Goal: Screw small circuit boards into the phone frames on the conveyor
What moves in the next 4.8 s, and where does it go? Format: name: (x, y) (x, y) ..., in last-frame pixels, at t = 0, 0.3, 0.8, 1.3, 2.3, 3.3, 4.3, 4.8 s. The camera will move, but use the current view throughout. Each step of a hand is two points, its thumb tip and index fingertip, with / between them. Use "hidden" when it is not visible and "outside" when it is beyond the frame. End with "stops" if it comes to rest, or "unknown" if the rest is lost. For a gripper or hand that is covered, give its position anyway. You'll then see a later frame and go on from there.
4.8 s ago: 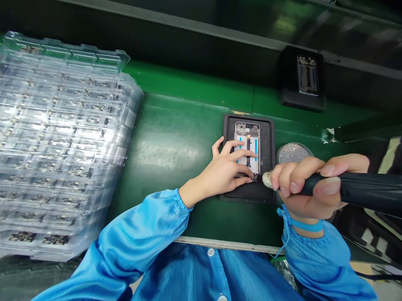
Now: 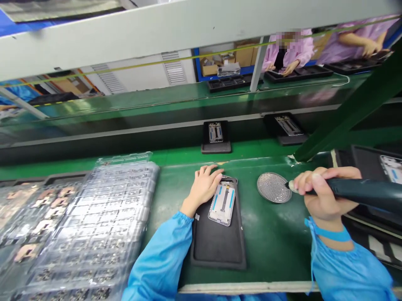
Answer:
black electric screwdriver: (349, 189) (338, 180) (337, 169) (335, 170) (333, 171) (267, 170) hidden hidden
black tray with phone frame: (219, 222) (218, 219) (232, 215) (240, 224) stops
left hand: (218, 176)/(220, 174) (214, 176)/(217, 175) (227, 189)/(229, 183) (230, 192)/(231, 183) (233, 197)/(233, 189) (244, 201)/(244, 193) (140, 220)/(140, 233) (63, 272)/(45, 293)
right hand: (309, 178)/(324, 179) (299, 170)/(313, 173) (300, 162)/(311, 167) (299, 164)/(310, 169) (298, 165)/(310, 171) (242, 173)/(253, 173) unknown

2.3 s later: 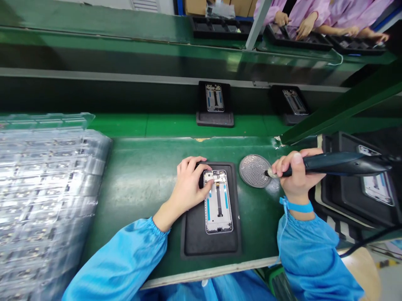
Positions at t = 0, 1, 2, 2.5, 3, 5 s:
black electric screwdriver: (327, 164) (263, 161) hidden hidden (293, 189) hidden
small circuit board: hidden hidden hidden outside (160, 241) (233, 233)
left hand: (209, 180)/(209, 172) (220, 184)/(221, 176) (72, 218)/(75, 234) outside (158, 233)/(162, 233) (224, 227)/(224, 226)
right hand: (291, 154)/(298, 160) (229, 162)/(241, 161) unknown

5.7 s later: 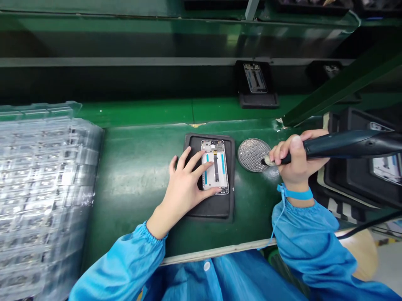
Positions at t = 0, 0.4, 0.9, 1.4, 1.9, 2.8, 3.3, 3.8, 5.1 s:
black electric screwdriver: (336, 145) (331, 146) (299, 182) (277, 192) (275, 193) outside outside outside (332, 146)
black tray with phone frame: (209, 176) (209, 74) stops
black tray with phone frame: (378, 163) (378, 163) (378, 163) (378, 163) (378, 163) (378, 163) (380, 159) (216, 192) (207, 211)
left hand: (215, 188)/(212, 165) (219, 188)/(215, 163) (220, 189)/(223, 169) (223, 188)/(225, 169) (226, 197)/(226, 175) (281, 147)/(274, 145) (362, 168)/(346, 153) (191, 198)/(172, 215) (202, 172)/(205, 158)
right hand: (293, 137)/(301, 143) (287, 137)/(298, 144) (282, 184)/(281, 177) (244, 196)/(251, 188) (227, 193)/(239, 190) (370, 246)/(370, 253) unknown

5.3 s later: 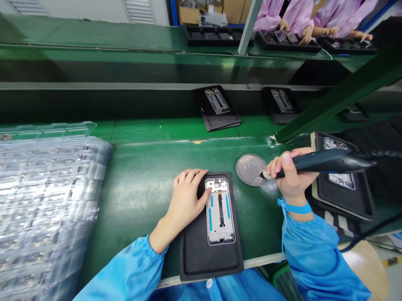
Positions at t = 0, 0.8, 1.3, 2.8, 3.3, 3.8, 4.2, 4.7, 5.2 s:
black electric screwdriver: (320, 161) (263, 163) (256, 160) hidden hidden (284, 171) (292, 166) (302, 165) (324, 158)
small circuit board: hidden hidden hidden hidden hidden (174, 199) (203, 200) (205, 199) (222, 193)
left hand: (206, 186)/(208, 172) (215, 188)/(214, 173) (215, 188)/(214, 171) outside (13, 133)/outside (183, 192)/(182, 196) (211, 195)/(209, 193) (198, 197)/(189, 173) (216, 191)/(210, 167)
right hand: (285, 154)/(294, 158) (223, 166)/(234, 165) (217, 167)/(230, 164) unknown

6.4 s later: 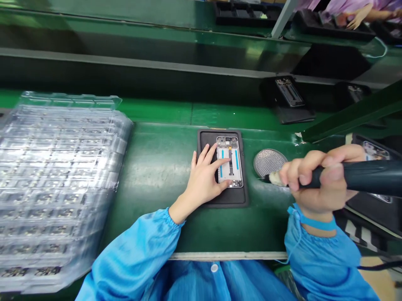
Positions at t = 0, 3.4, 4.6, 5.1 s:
black electric screwdriver: (349, 176) (363, 200) (290, 182) (272, 184)
black tray with phone frame: (376, 188) (218, 200) (220, 174) (220, 174)
left hand: (225, 182)/(229, 161) (193, 208)/(187, 212) (227, 184)/(227, 160) (230, 182)/(230, 161)
right hand: (322, 167)/(310, 176) (371, 208)/(379, 203) (273, 190)/(270, 177) (255, 190)/(265, 181)

